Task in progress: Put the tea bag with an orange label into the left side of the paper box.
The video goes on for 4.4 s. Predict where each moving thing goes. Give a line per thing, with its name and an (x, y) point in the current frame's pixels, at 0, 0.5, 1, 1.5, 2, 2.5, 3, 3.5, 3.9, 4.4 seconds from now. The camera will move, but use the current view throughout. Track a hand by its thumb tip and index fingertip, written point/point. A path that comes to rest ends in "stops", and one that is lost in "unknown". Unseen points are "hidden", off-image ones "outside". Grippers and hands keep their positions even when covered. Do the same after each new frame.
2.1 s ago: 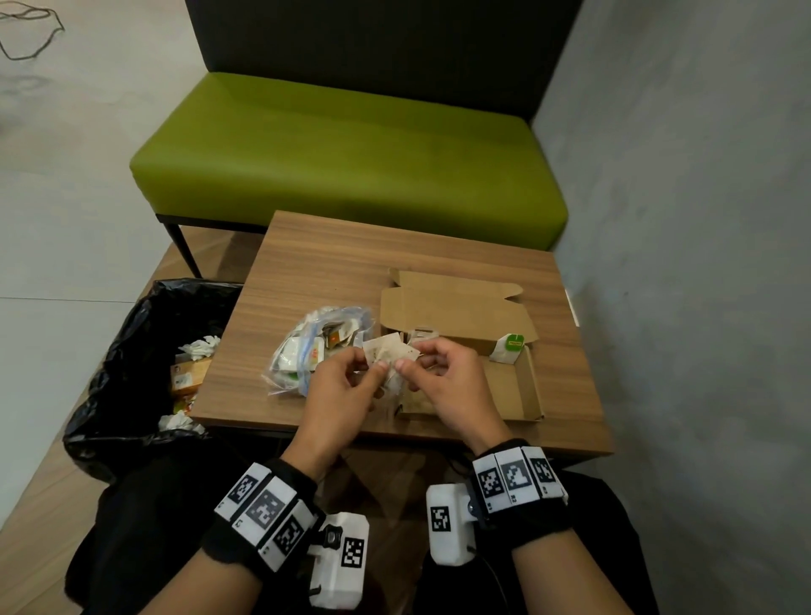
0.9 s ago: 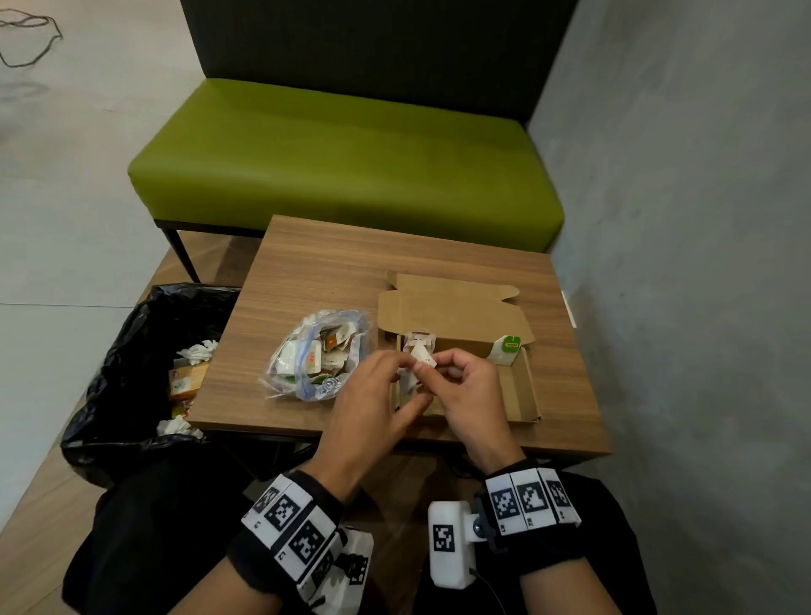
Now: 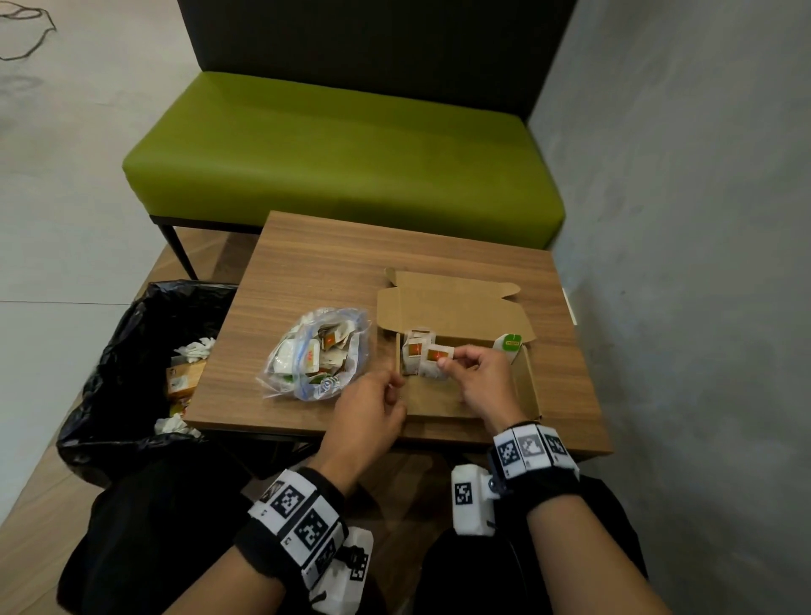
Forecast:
tea bag with orange label: (435, 361) (413, 358) stops
tea bag with orange label: hidden hidden hidden hidden hidden hidden (379, 408) (367, 376) (352, 351) (383, 387)
left hand: (403, 397)/(407, 376) (407, 402)/(414, 388) (402, 406)/(413, 392) (400, 407)/(413, 393) (399, 406)/(413, 388) (395, 395)/(405, 370) (385, 422)/(379, 401) (357, 373)/(362, 372) (338, 349)/(347, 351) (376, 374)/(383, 372)
right hand: (438, 356)/(439, 359) (418, 353)/(424, 355) (418, 370)/(422, 353) (415, 374)/(419, 368) (421, 373)/(426, 380) (425, 366)/(428, 372) (425, 366)/(425, 367) (371, 413)/(373, 359) (373, 424)/(365, 418) (404, 397)/(402, 380)

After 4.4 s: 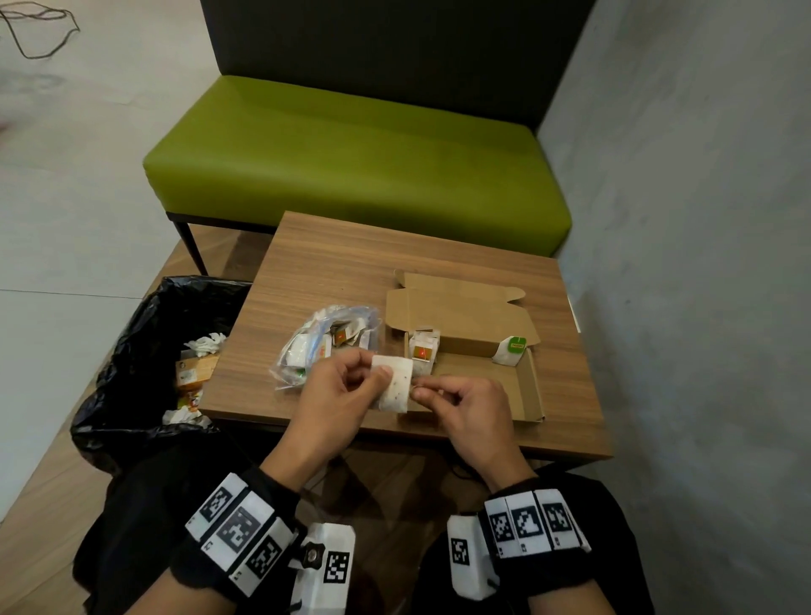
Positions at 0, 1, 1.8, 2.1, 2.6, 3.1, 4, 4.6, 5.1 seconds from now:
tea bag with orange label: (393, 382) (406, 408) (417, 387) (428, 365) (423, 368) (421, 368) hidden hidden hidden
left hand: (387, 369)/(394, 366) (410, 392)/(416, 400) (415, 382)/(425, 373) (410, 398)/(415, 377) (415, 409)/(419, 379) (415, 410)/(418, 380) (324, 364)/(330, 339) (325, 370)/(329, 338) (328, 357)/(315, 318)
right hand: (413, 392)/(411, 376) (415, 405)/(408, 396) (421, 378)/(419, 377) (434, 359)/(434, 364) (431, 355)/(440, 349) (427, 374)/(432, 375) (365, 346)/(360, 330) (354, 352)/(351, 348) (375, 340)/(377, 330)

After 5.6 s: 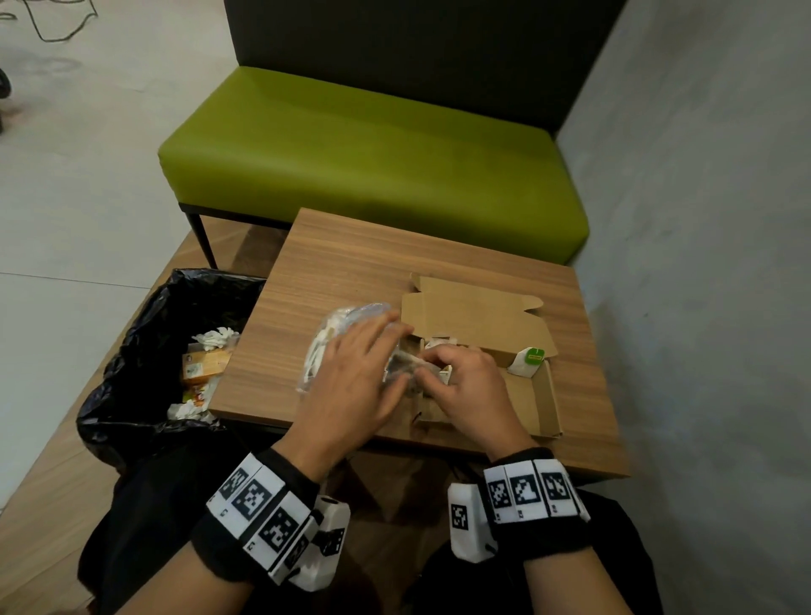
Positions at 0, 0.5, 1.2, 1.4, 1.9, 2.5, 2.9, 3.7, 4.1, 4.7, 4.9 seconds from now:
tea bag with orange label: (416, 364) (420, 376) (442, 372) (437, 369) (419, 371) (475, 362) (438, 383) stops
tea bag with orange label: (402, 363) (404, 352) (403, 353) (420, 347) (416, 348) (390, 344) (403, 347) (401, 353) (381, 344) (409, 373) (415, 379)
left hand: (411, 375)/(412, 328) (404, 362)/(405, 348) (391, 359)/(399, 355) (438, 388)/(428, 350) (410, 372)/(421, 357) (381, 355)/(388, 342) (390, 360)/(401, 350) (396, 354)/(399, 347) (379, 343)/(381, 341) (400, 360)/(408, 375) (405, 365)/(411, 380)
right hand: (415, 366)/(409, 364) (425, 361)/(429, 345) (455, 359)/(456, 352) (441, 362)/(443, 359) (432, 370)/(434, 362) (478, 363)/(477, 363) (439, 380)/(445, 381) (402, 404)/(394, 402) (420, 419)/(411, 409) (403, 414)/(406, 398) (413, 410)/(413, 394)

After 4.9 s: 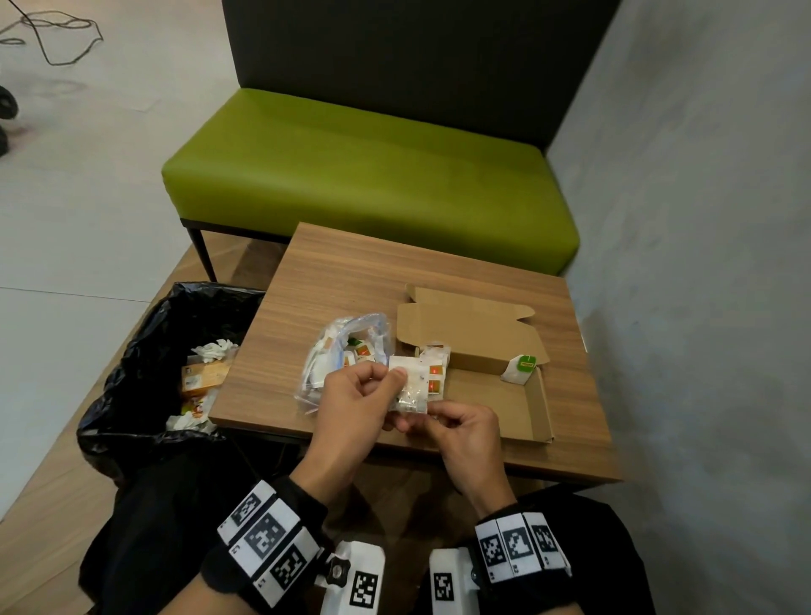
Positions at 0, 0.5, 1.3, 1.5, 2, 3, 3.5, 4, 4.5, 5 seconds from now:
tea bag with orange label: (409, 384) (423, 399) (430, 414) (424, 419) (423, 405) (443, 398) (431, 401) stops
left hand: (400, 371)/(406, 385) (417, 387)/(420, 395) (429, 402)/(427, 416) (423, 400)/(416, 421) (417, 391)/(428, 399) (419, 420)/(419, 392) (430, 429)/(426, 387) (425, 434)/(426, 390) stops
right hand: (407, 414)/(407, 399) (438, 402)/(426, 384) (442, 383)/(440, 374) (435, 389)/(429, 380) (432, 397)/(423, 384) (448, 396)/(453, 397) (435, 398)/(441, 401) (439, 411)/(454, 365) (440, 404)/(449, 373) (444, 401)/(447, 389)

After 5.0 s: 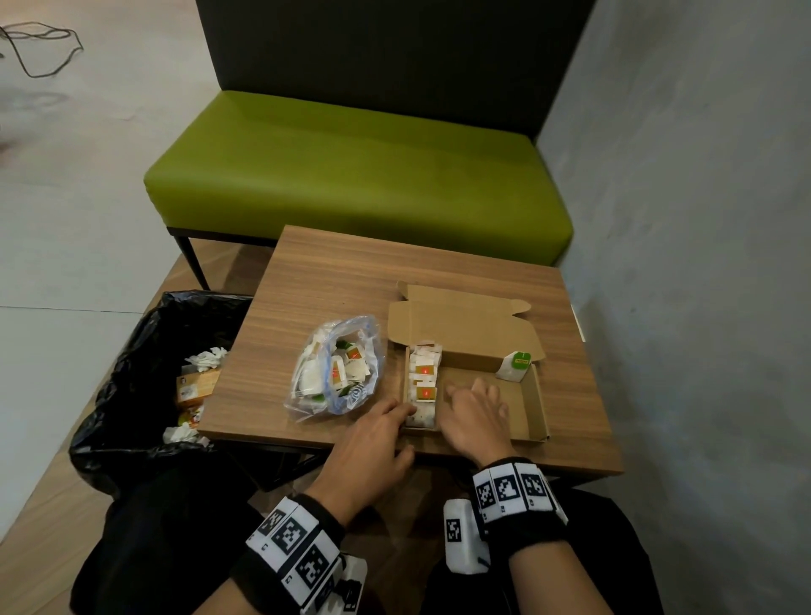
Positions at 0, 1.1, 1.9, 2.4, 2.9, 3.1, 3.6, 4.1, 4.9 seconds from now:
tea bag with orange label: hidden hidden hidden hidden hidden (338, 373) (404, 377) (427, 393) (424, 410)
left hand: (416, 437)/(419, 391) (415, 438)/(418, 393) (415, 440)/(419, 391) (347, 366)/(340, 345) (337, 385)/(334, 346) (339, 392)/(332, 345) (366, 385)/(360, 346) (423, 403)/(422, 387) (411, 414)/(405, 405)
right hand: (439, 401)/(442, 388) (418, 417)/(438, 412) (422, 408)/(433, 397) (421, 378)/(421, 371) (329, 369)/(332, 370) (338, 370)/(342, 387) (417, 369)/(411, 368) (436, 383)/(436, 384) (421, 412)/(426, 393)

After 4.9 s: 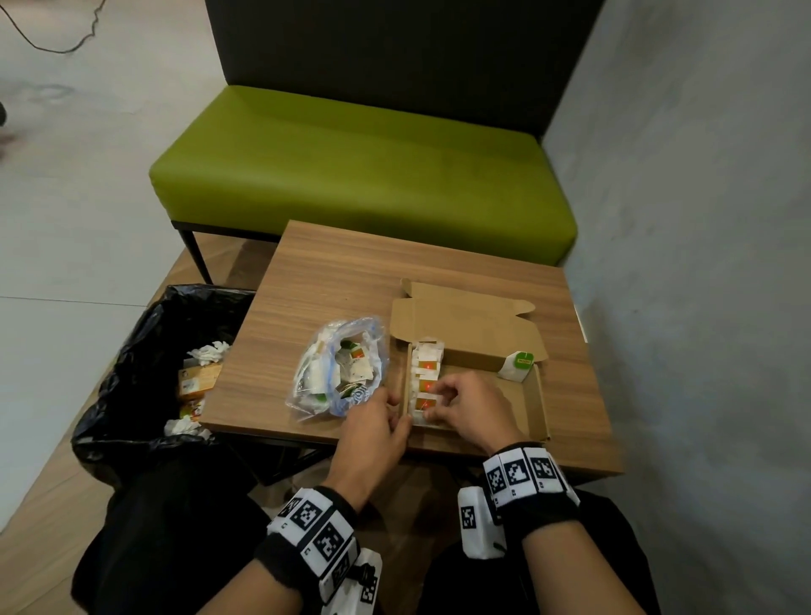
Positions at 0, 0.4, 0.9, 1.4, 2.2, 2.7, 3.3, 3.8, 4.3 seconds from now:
tea bag with orange label: hidden hidden hidden hidden (354, 359) (400, 349) (413, 384) (416, 403) (422, 406)
left hand: (412, 411)/(406, 402) (412, 410)/(409, 405) (413, 410)/(408, 405) (349, 374)/(344, 344) (337, 390)/(339, 346) (358, 374)/(356, 341) (408, 386)/(412, 374) (408, 406)/(404, 388) (398, 418)/(396, 413)
right hand: (422, 409)/(427, 390) (413, 405)/(428, 386) (431, 395)/(438, 393) (392, 374)/(394, 371) (361, 369)/(362, 365) (412, 353)/(404, 355) (413, 386)/(411, 368) (418, 378)/(416, 377) (435, 384)/(427, 377)

